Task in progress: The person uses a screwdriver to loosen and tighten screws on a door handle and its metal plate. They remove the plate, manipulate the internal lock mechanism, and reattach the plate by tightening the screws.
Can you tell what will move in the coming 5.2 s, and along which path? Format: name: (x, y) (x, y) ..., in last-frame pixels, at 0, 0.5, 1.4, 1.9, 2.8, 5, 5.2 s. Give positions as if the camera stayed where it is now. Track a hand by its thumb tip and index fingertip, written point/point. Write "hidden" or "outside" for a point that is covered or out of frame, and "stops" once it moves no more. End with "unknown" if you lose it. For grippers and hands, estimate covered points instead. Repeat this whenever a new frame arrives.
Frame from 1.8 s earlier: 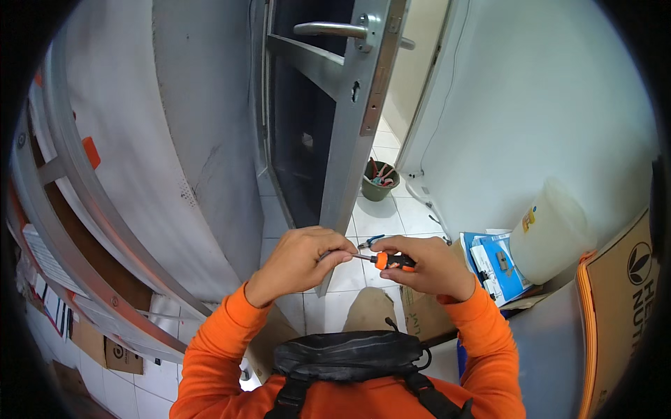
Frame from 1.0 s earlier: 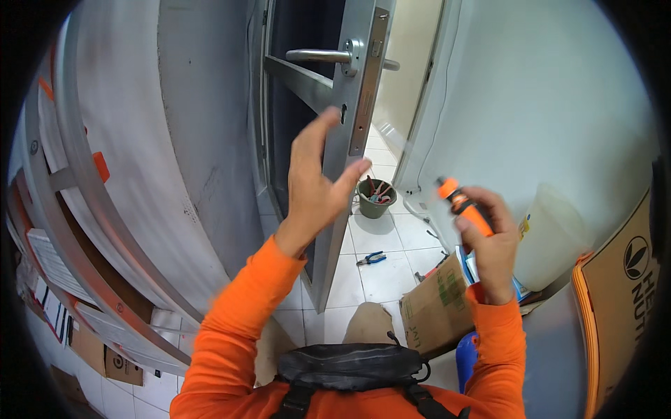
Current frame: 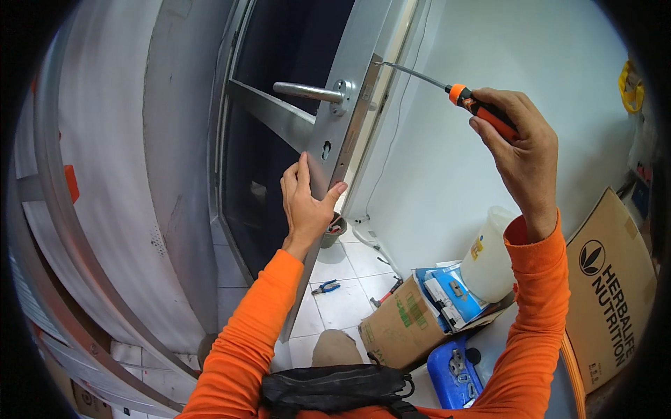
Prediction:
orange and black screwdriver: (461, 96) (461, 97) (458, 98) (452, 100) (458, 97) (453, 76) (457, 79)
right hand: (476, 120)/(478, 95) (477, 118)/(478, 95) (471, 122)/(473, 97) (480, 125)/(462, 105) (478, 128)/(472, 103) (490, 73)/(506, 47) (490, 79)/(503, 56)

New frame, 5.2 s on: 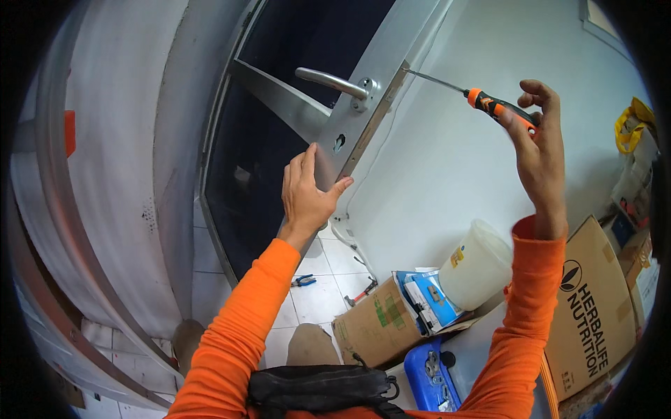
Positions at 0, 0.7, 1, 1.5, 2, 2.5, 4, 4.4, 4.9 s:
aluminium door with dark glass and lever handle: (294, 131) (297, 130) (296, 129) (300, 130) (307, 134) (311, 134) (301, 125) (294, 123) (292, 127)
left hand: (349, 182)/(314, 147) (348, 180)/(312, 146) (346, 180)/(312, 145) (346, 180)/(310, 143) (329, 59)/(329, 71) (350, 66)/(301, 53) (380, 107)/(348, 77) (380, 109)/(351, 80) (381, 108)/(353, 81)
right hand: (508, 105)/(522, 87) (506, 99)/(522, 68) (507, 92)/(520, 76) (505, 105)/(508, 86) (504, 106)/(514, 88) (494, 95)/(507, 83) (497, 97)/(512, 77) (500, 98)/(516, 72) (508, 88)/(523, 75)

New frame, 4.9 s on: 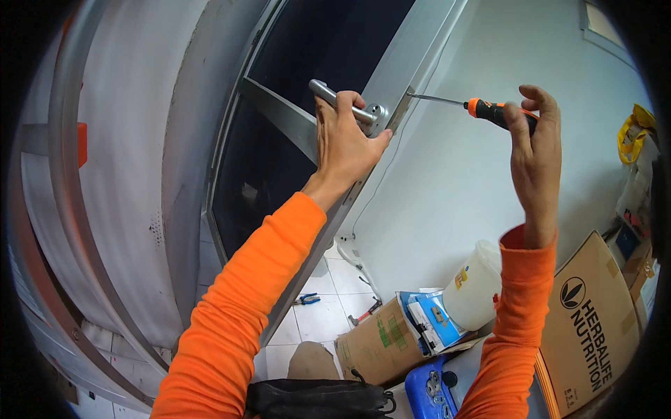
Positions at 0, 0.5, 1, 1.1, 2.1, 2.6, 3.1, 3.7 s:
orange and black screwdriver: (478, 108) (473, 121) (473, 119) (480, 122) (471, 122) (448, 128) (432, 256) (402, 361)
aluminium door with dark glass and lever handle: (296, 149) (300, 148) (310, 158) (313, 158) (310, 157) (306, 154) (310, 183) (281, 225)
left hand: (383, 131)/(356, 104) (383, 132)/(355, 102) (382, 129)/(350, 98) (384, 131)/(351, 99) (383, 131)/(352, 100) (381, 130)/(349, 99) (377, 136)/(341, 95) (318, 187)/(293, 153)
right hand: (507, 108)/(522, 94) (502, 125)/(516, 109) (515, 109)/(523, 106) (511, 120)/(522, 110) (503, 125)/(508, 112) (495, 119)/(503, 105) (445, 260)/(433, 261) (378, 366)/(377, 354)

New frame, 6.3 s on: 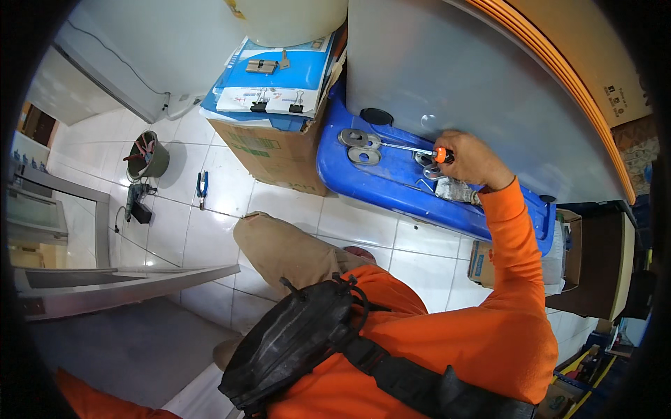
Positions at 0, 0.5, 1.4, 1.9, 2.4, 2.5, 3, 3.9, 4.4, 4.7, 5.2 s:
orange and black screwdriver: (439, 155) (428, 145) (232, 135) (37, 260) (46, 280) (47, 282) (51, 274) (181, 229) (83, 238) (73, 236) (73, 237)
aluminium door with dark glass and lever handle: hidden hidden (57, 307) (56, 304) (56, 315) (56, 311) (48, 308) (52, 305) (49, 295) stops
right hand: (443, 162)/(440, 154) (422, 149)/(417, 137) (213, 163)/(215, 151) (41, 293)/(38, 286) (44, 299)/(42, 289) (43, 299)/(42, 288) (43, 290)/(47, 278) (192, 253)/(163, 212) (104, 248)/(73, 225) (93, 245)/(63, 225) (93, 247)/(62, 227)

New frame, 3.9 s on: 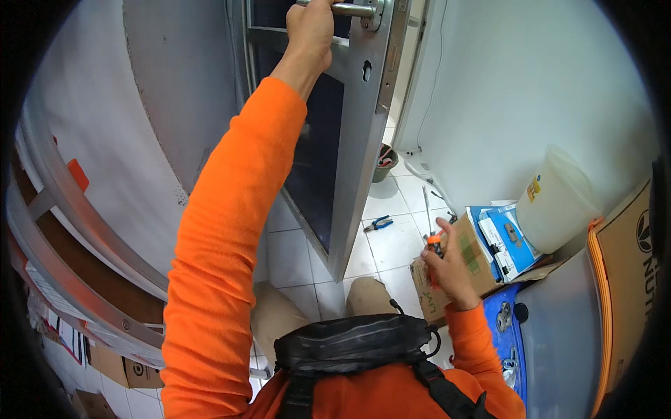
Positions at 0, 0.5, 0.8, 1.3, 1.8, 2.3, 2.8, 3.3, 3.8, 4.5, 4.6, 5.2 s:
orange and black screwdriver: (434, 242) (450, 179) (451, 170) (450, 169) (449, 168) (462, 140) (446, 143) (452, 142) (454, 146) stops
small silver screw: (384, 107) (384, 107) (384, 107) (384, 107) (393, 102) (371, 102) (344, 102) (349, 99) (347, 98) (352, 100) (348, 100) (381, 96)
left hand: outside/(327, 4) outside/(350, 5) outside/(346, 6) outside/(346, 5) outside/(344, 4) outside/(352, 8) outside/(354, 10) (368, 79)/(361, 78) (396, 107)/(408, 105) (419, 115)/(429, 111) stops
right hand: (424, 256)/(434, 223) (448, 199)/(459, 171) (449, 190)/(459, 161) (447, 189)/(457, 161) (448, 188)/(457, 160) (468, 161)/(469, 131) (470, 165)/(454, 140) (469, 164)/(456, 143) (469, 171)/(455, 148) (466, 176)/(469, 142) (475, 181)/(479, 151) (478, 179)/(496, 150)

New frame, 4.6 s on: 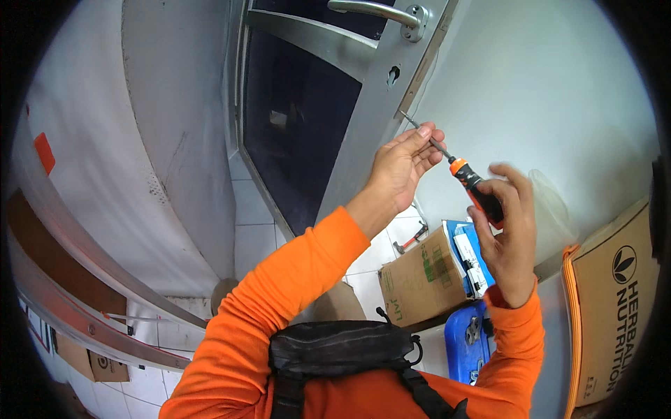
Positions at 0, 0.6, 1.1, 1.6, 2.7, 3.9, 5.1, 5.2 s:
left hand: (427, 127)/(434, 127) (425, 127)/(434, 128) (427, 135)/(436, 132) (433, 140)/(441, 140) (421, 128)/(430, 127) (417, 127)/(422, 123) stops
right hand: (476, 206)/(486, 179) (478, 205)/(501, 180) (484, 204)/(503, 183) (490, 199)/(501, 181) (482, 195)/(496, 178) (485, 193)/(487, 183) (475, 195)/(490, 173) (474, 195)/(492, 171)

